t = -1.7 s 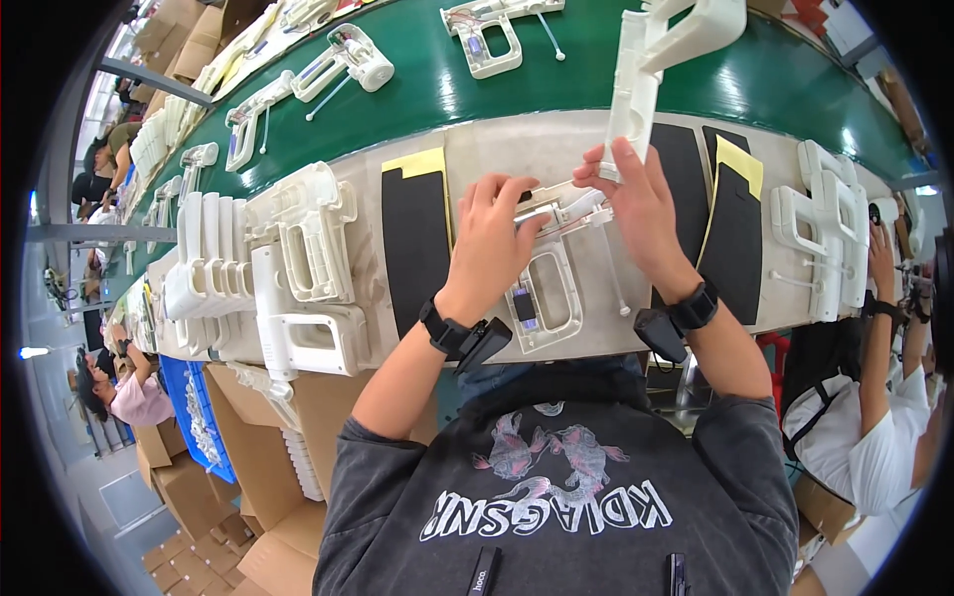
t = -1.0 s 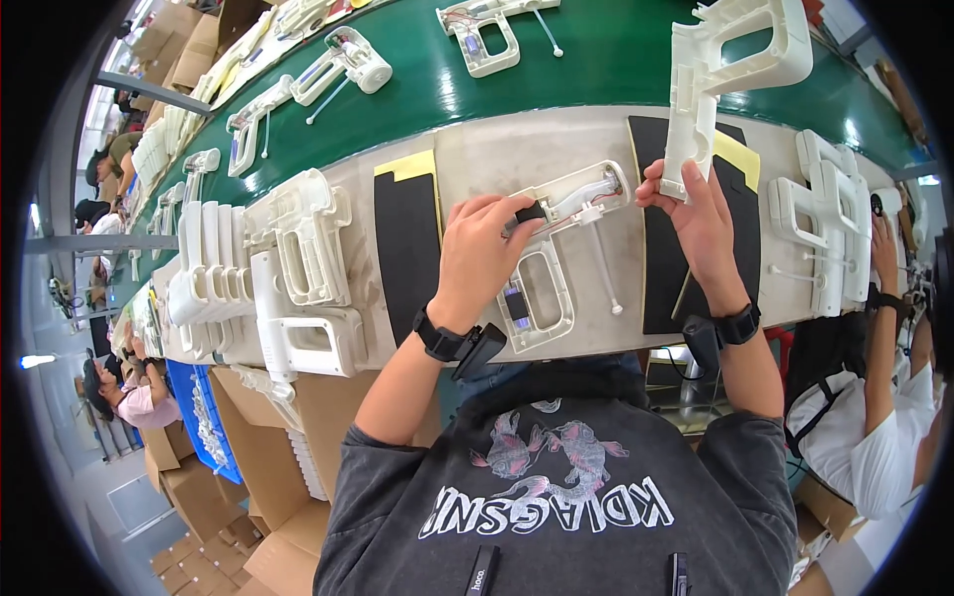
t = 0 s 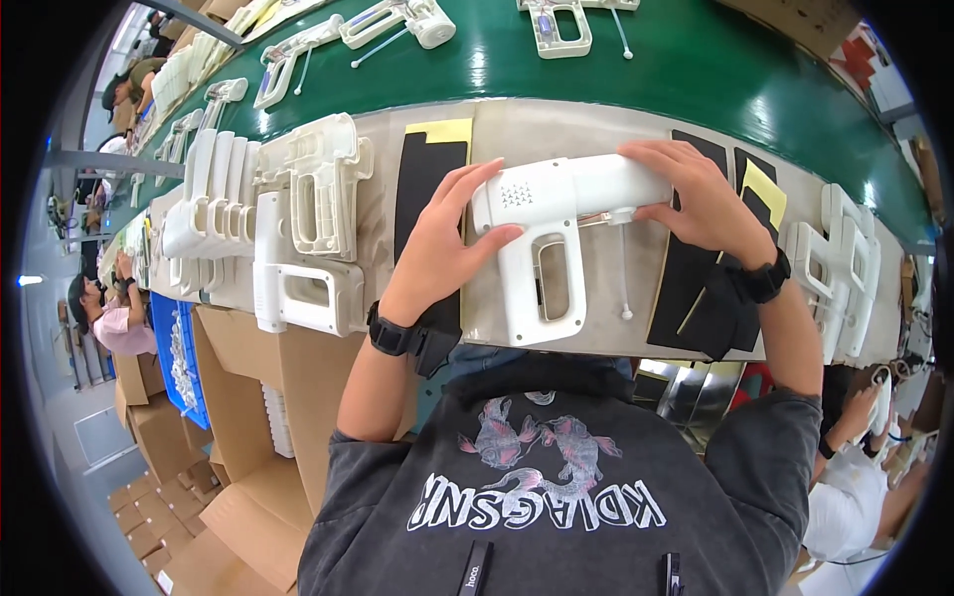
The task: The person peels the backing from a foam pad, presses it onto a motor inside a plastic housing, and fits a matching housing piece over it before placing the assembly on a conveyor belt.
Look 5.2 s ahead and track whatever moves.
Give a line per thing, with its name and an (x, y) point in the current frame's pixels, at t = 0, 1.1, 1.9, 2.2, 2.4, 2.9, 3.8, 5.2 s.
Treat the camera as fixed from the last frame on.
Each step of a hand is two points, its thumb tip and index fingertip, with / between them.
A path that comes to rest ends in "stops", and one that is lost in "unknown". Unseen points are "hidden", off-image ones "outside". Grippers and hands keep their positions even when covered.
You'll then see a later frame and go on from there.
white housing cover: (552, 212) (551, 219) (907, 299) (897, 301) (897, 301) (897, 301) hidden hidden
white housing half with motor: (566, 12) (566, 12) (566, 12) outside outside (558, 170) (548, 226) (548, 226)
black foam sheet with yellow backing: (425, 186) (425, 186) (425, 186) (425, 186) (425, 186) (425, 186) (425, 186) (499, 371)
black foam sheet with yellow backing: (741, 276) (741, 276) (741, 276) (741, 276) (741, 276) (743, 256) (735, 260) (728, 254)
left hand: (517, 233)/(501, 164) (531, 250)/(525, 168) (586, 59)/(519, 27) (626, 54)/(552, 8) (600, 49)/(538, 8) (549, 254)/(490, 182) (479, 247)/(451, 205) (497, 400)/(489, 352)
right hand: (649, 210)/(624, 147) (643, 225)/(636, 164) (884, 322)/(877, 317) (867, 317)/(850, 317) (867, 339)/(859, 337) (733, 252)/(737, 229) (705, 228)/(715, 198) (515, 341)/(494, 316)

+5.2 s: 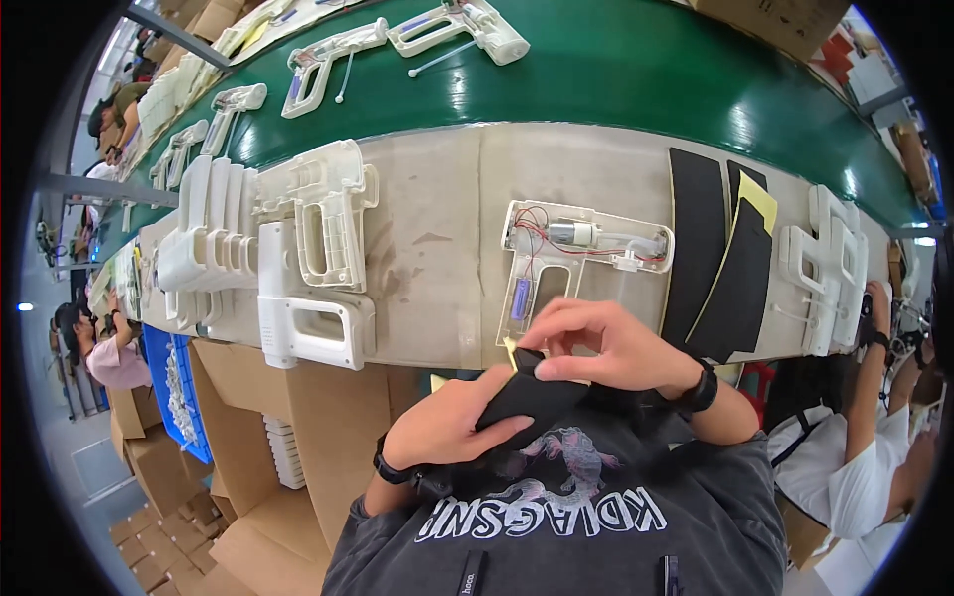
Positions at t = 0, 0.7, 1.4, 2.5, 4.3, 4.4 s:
white housing cover: (291, 308) (291, 308) (291, 308) (291, 308) (568, 259) (571, 259)
black foam sheet with yellow backing: (529, 395) (528, 358) (506, 387) (481, 266) stops
small black foam pad: (528, 359) (575, 229) (573, 229) (573, 229) hidden hidden
small black foam pad: hidden hidden (540, 368) (519, 297) hidden hidden
left hand: (526, 423)/(514, 376) (524, 366)/(518, 322) (502, 407)/(495, 360) (427, 209)/(381, 183) (484, 308)/(492, 226) (487, 280)/(476, 199)
right hand: (544, 365)/(521, 342) (587, 240)/(579, 211) (551, 378)/(532, 348) (553, 316)/(525, 288) (665, 287)/(682, 220) (664, 287)/(679, 223)

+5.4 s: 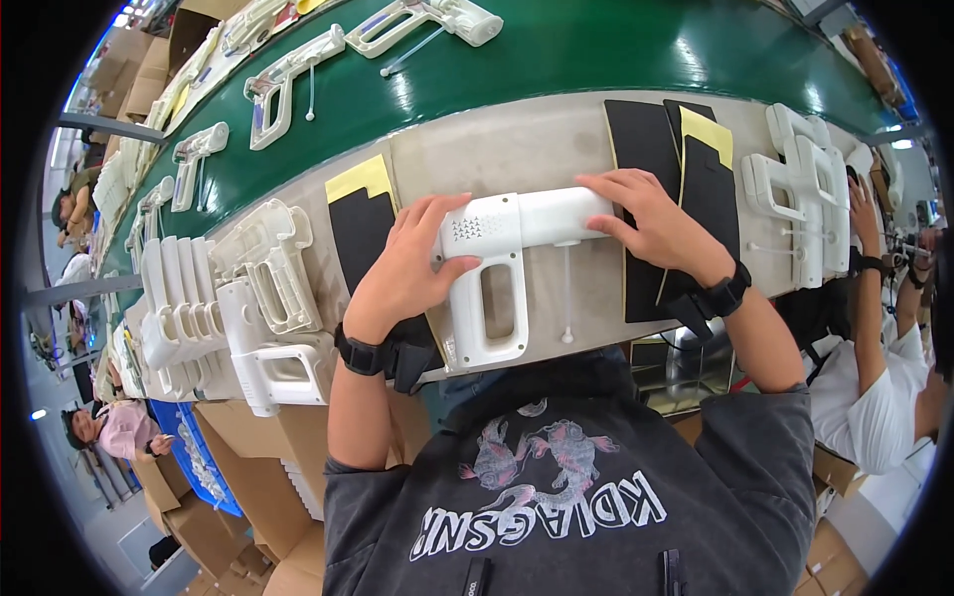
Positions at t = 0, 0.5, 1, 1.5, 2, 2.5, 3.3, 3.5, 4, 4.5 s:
white housing half with motor: (522, 249) (507, 259) (763, 126) (855, 205) (880, 217) (880, 217) (880, 217) hidden hidden hidden
white housing cover: (499, 243) (487, 245) (772, 104) (856, 200) (881, 213) (881, 213) (881, 213) hidden hidden hidden
white housing half with motor: (432, 18) (432, 18) (432, 18) (432, 18) (447, 14) (455, 2) (497, 197) (462, 214) stops
black foam sheet with yellow backing: (708, 194) (708, 194) (708, 194) (708, 194) (708, 194) (708, 194) (711, 202) (572, 260) (501, 370) (491, 368)
small black foam pad: hidden hidden hidden hidden hidden hidden hidden hidden (482, 367) (494, 174)
left hand: (471, 261)/(466, 197) (453, 272)/(459, 184) (495, 181)/(472, 76) (436, 102)/(411, 79) (424, 46)/(399, 1) (432, 36)/(391, 1) (496, 267)/(440, 233) (523, 311)/(503, 258) (512, 399)/(503, 374) (491, 385)/(496, 348)
right hand: (595, 221)/(583, 177) (577, 242)/(569, 199) (813, 188)/(779, 162) (851, 225)/(841, 219) (868, 303)/(867, 288) (748, 264)/(755, 238) (700, 236)/(754, 172) (579, 349)/(619, 219) (515, 358)/(477, 337) (505, 181)/(494, 161)

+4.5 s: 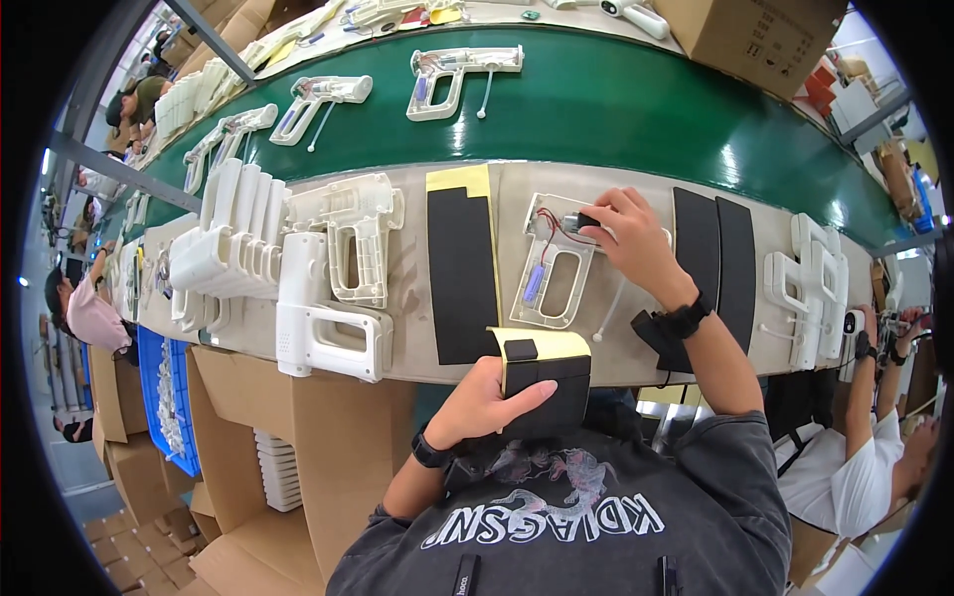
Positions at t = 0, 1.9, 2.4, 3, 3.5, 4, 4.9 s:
white housing cover: (315, 317) (315, 317) (315, 317) (315, 317) (315, 317) (326, 314) (579, 232)
black foam sheet with yellow backing: (546, 380) (551, 377) (550, 406) (545, 396) (683, 383) (732, 312) (733, 298)
small black foam pad: (520, 350) (541, 347) (555, 279) (541, 282) (536, 282) (536, 282) hidden
left hand: (551, 390)/(557, 361) (563, 388)/(565, 366) (550, 424)/(556, 403) (547, 411)/(553, 392) (599, 454)/(630, 359) (324, 328)/(277, 300) (563, 245)/(598, 197)
right hand: (589, 229)/(586, 211) (567, 357)/(556, 328) (566, 293)/(546, 274) (555, 292)/(530, 275) (700, 393)/(683, 326) (756, 278)/(759, 239) (661, 264)/(663, 212)

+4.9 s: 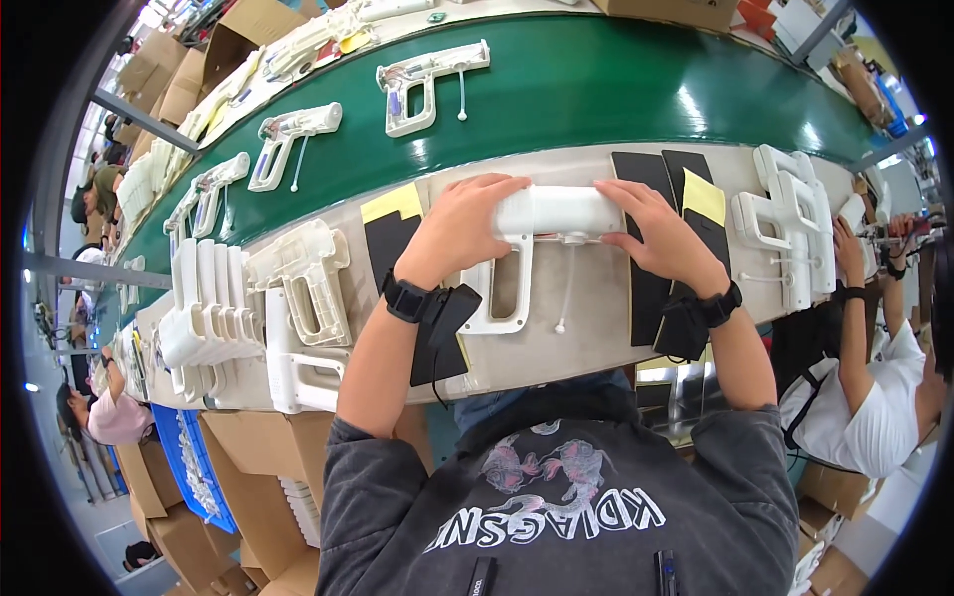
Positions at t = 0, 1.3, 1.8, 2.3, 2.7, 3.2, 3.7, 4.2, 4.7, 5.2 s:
white housing half with motor: (529, 243) (530, 244) (598, 283) (849, 220) (838, 228) hidden hidden hidden hidden hidden
white housing cover: (514, 226) (518, 234) (591, 260) (845, 213) (834, 222) hidden hidden hidden hidden hidden
white housing half with motor: (422, 77) (422, 77) (422, 77) (422, 77) (455, 72) (466, 172) (511, 269) (523, 266) stops
black foam sheet with yellow backing: (701, 246) (701, 246) (701, 246) (701, 246) (701, 246) (701, 246) (707, 249) (664, 257) stops
left hand: (502, 244)/(526, 185) (506, 261)/(520, 190) (552, 279)/(582, 193) (469, 81)/(432, 62) (470, 105)/(410, 81) (490, 237)/(417, 194) (529, 345)/(474, 309) (519, 259)/(520, 236) (520, 264)/(524, 243) (518, 266)/(526, 247)
right hand: (612, 237)/(599, 183) (608, 241)/(589, 193) (673, 245)/(653, 229) (853, 253)/(862, 239) (839, 265)/(849, 265) (700, 264)/(739, 230) (690, 264)/(743, 232) (657, 300)/(707, 237) (658, 289)/(696, 237) (659, 284)/(691, 234)

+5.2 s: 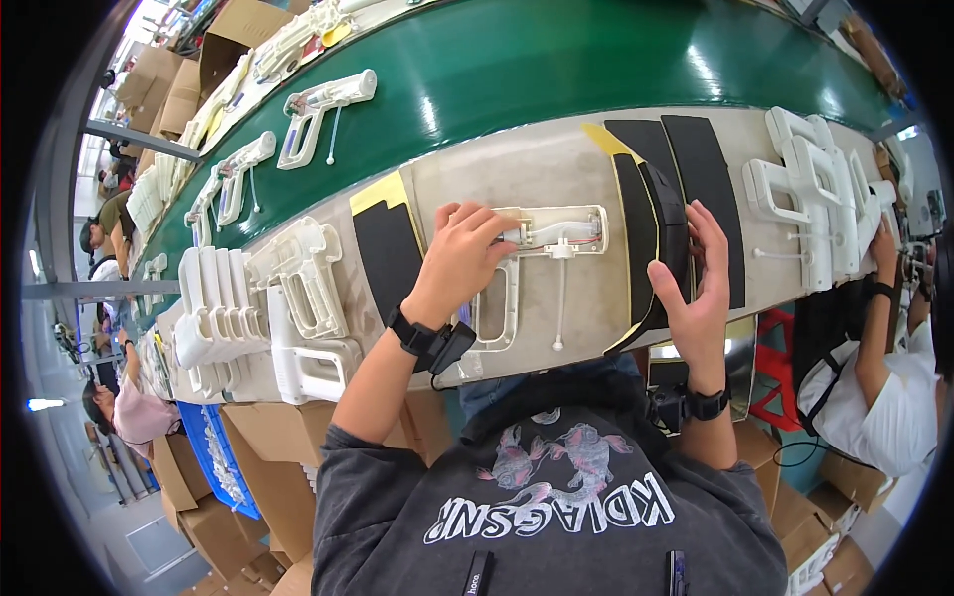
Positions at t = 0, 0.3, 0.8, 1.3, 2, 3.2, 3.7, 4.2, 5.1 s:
white housing cover: (297, 356) (297, 356) (297, 356) (297, 356) (297, 356) (297, 356) (297, 356) (297, 356) (315, 341)
black foam sheet with yellow backing: (660, 238) (648, 237) (571, 239) (433, 340) (485, 353) (507, 395) (433, 395) (488, 343) (689, 231)
small black foam pad: hidden hidden hidden hidden (495, 332) (501, 234) stops
left hand: (508, 248)/(515, 228) (511, 251)/(518, 233) (504, 288)/(502, 241) (422, 339)/(429, 307) (495, 370)/(505, 338) (507, 430)/(521, 399) (423, 426)/(425, 368) (492, 388)/(447, 307) (318, 354)/(277, 342)
right hand: (657, 265)/(692, 208) (642, 271)/(677, 200) (567, 300)/(595, 204) (596, 262)/(589, 195) (535, 340)/(508, 314) (530, 342)/(498, 324) (533, 303)/(485, 319) (538, 396)/(518, 350) (718, 200)/(710, 170)

